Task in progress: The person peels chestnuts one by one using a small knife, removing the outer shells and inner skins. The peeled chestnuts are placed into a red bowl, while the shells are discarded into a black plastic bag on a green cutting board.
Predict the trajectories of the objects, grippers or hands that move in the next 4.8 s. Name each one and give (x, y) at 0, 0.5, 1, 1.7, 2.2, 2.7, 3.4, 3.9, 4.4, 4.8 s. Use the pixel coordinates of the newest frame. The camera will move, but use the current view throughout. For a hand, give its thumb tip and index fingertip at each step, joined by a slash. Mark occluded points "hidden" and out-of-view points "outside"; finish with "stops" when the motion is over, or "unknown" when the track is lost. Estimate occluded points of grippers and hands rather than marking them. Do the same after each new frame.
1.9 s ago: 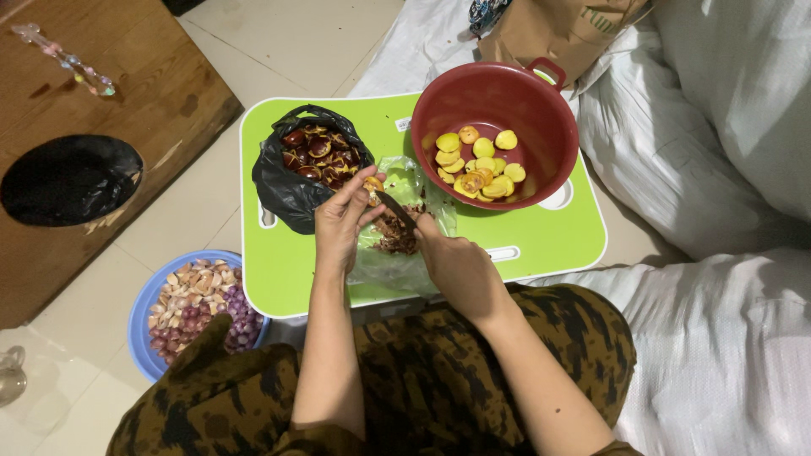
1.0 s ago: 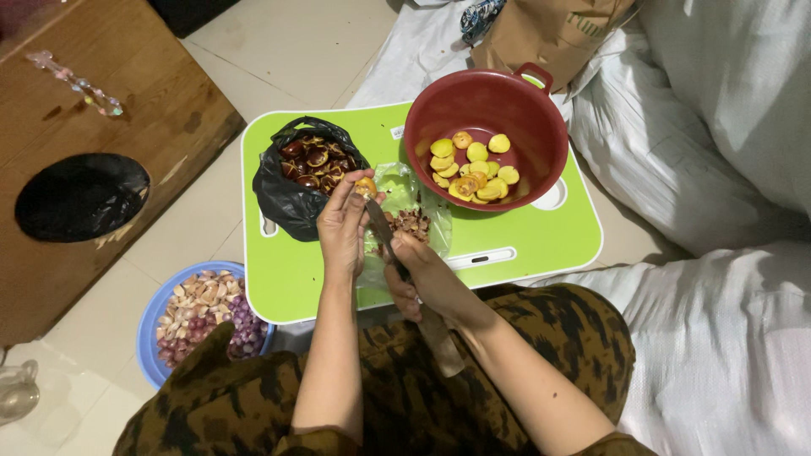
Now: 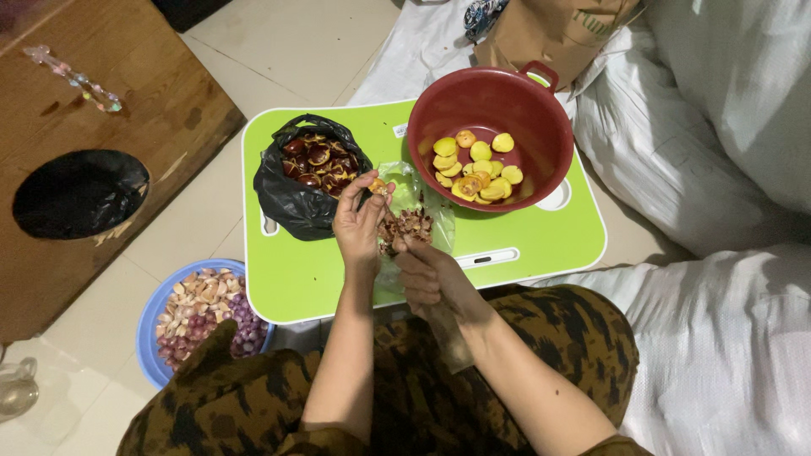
knife with wooden handle: (421, 276) (404, 269) (441, 225) (444, 229) (449, 230) (417, 225) (418, 228) (417, 222) (428, 216) (449, 226)
yellow, mostly peeled chestnut: (378, 186) (377, 193) (406, 207) (419, 214) (409, 205) (399, 196) (396, 196) (398, 191) (401, 194) (407, 206)
left hand: (379, 196)/(370, 179) (372, 193)/(372, 184) (387, 199)/(405, 187) (409, 210)/(424, 198) (392, 199)/(411, 184) (376, 195)/(394, 178) (376, 195)/(391, 176) (383, 198)/(393, 181) (381, 196)/(392, 174) (395, 202)/(402, 176)
right hand: (405, 233)/(424, 266) (400, 237)/(390, 254) (438, 211)/(426, 216) (428, 217)/(437, 207) (426, 213)/(439, 205) (418, 226)/(413, 188) (417, 224)/(409, 188) (412, 220)/(413, 190) (431, 202)/(415, 190) (429, 203)/(421, 195)

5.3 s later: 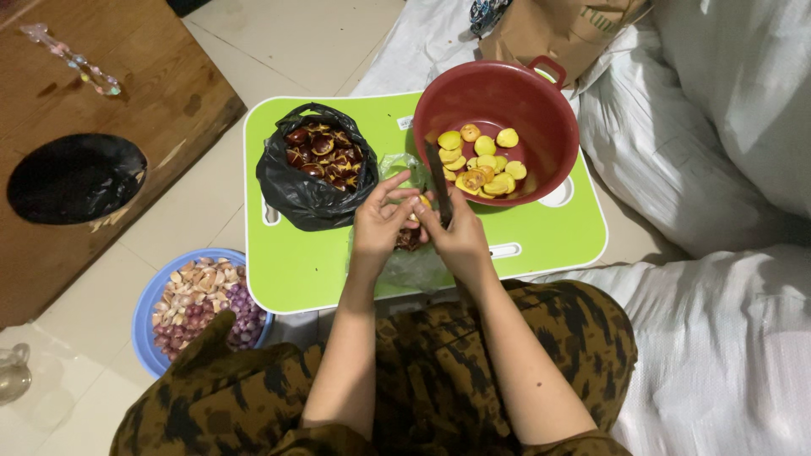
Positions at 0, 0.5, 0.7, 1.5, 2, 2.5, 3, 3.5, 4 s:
knife with wooden handle: (447, 220) (495, 211) (485, 212) (460, 216) (447, 227) (434, 237) (439, 226) (407, 209) (410, 211)
yellow, mostly peeled chestnut: (421, 206) (479, 178) (480, 179) (483, 187) stops
dark brown chestnut: hidden hidden hidden hidden hidden (339, 179) (377, 182) (392, 187) (393, 192)
left hand: (413, 199)/(408, 173) (408, 197)/(410, 179) (377, 190)/(387, 174) (347, 190)/(347, 170) (354, 193)/(347, 180) (352, 180)/(337, 169) (365, 188)/(359, 154) (384, 197)/(383, 166) (387, 198)/(391, 174)
right hand: (415, 204)/(424, 194) (485, 174)/(495, 164) (468, 182)/(472, 169) (440, 194)/(437, 184) (432, 200)/(427, 192) (421, 206)/(407, 206) (434, 182)/(399, 183) (415, 208)/(412, 166) (403, 214)/(405, 174)

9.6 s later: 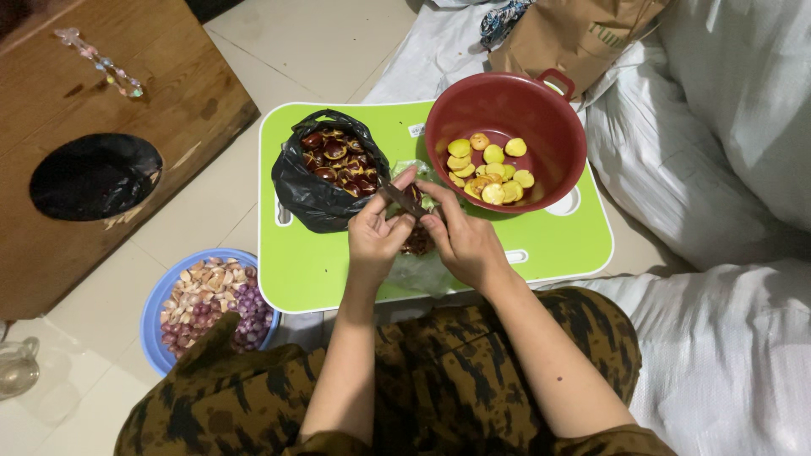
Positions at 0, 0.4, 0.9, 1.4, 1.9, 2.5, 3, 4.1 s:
left hand: (412, 216)/(408, 174) (413, 221)/(415, 183) stops

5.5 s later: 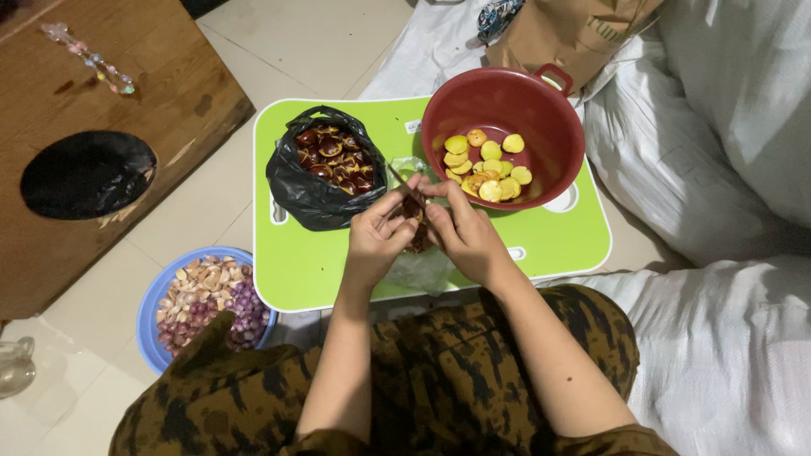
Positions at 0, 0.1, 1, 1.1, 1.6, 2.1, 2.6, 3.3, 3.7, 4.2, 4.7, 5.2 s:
left hand: (415, 221)/(418, 178) (413, 222)/(417, 179) (403, 217)/(416, 176) (404, 219)/(418, 176) (408, 226)/(421, 180) (402, 224)/(417, 181) (408, 228)/(423, 183) (407, 228)/(422, 183) (412, 231)/(425, 190) (410, 229)/(425, 185) (402, 207)/(408, 169) (403, 208)/(408, 170)
right hand: (433, 209)/(428, 194) (431, 215)/(428, 195) (428, 216)/(427, 188) (425, 209)/(427, 178) (430, 200)/(429, 180) (424, 212)/(429, 182) (440, 198)/(431, 193) (433, 205)/(431, 188) (432, 202)/(434, 185) (435, 203)/(434, 193) (426, 215)/(424, 178) (420, 222)/(421, 180)

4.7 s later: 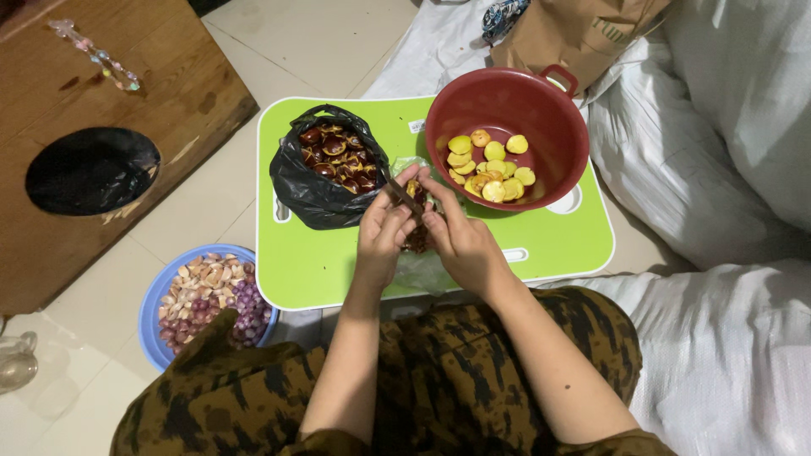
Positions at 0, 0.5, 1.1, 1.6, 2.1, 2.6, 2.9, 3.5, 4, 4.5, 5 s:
knife with wooden handle: (423, 214) (421, 216) (418, 212) (425, 214) (427, 202) (420, 210) (428, 200) (431, 203) (433, 201) (423, 216) (416, 211)
right hand: (429, 215)/(428, 178) (424, 221)/(425, 180) (421, 217)/(425, 181) (433, 213)/(430, 184) (429, 206)/(432, 189) (426, 216)/(425, 191) (433, 201)/(425, 190) (438, 207)/(430, 192) (438, 196)/(427, 188) (427, 216)/(426, 181) (418, 216)/(421, 182)

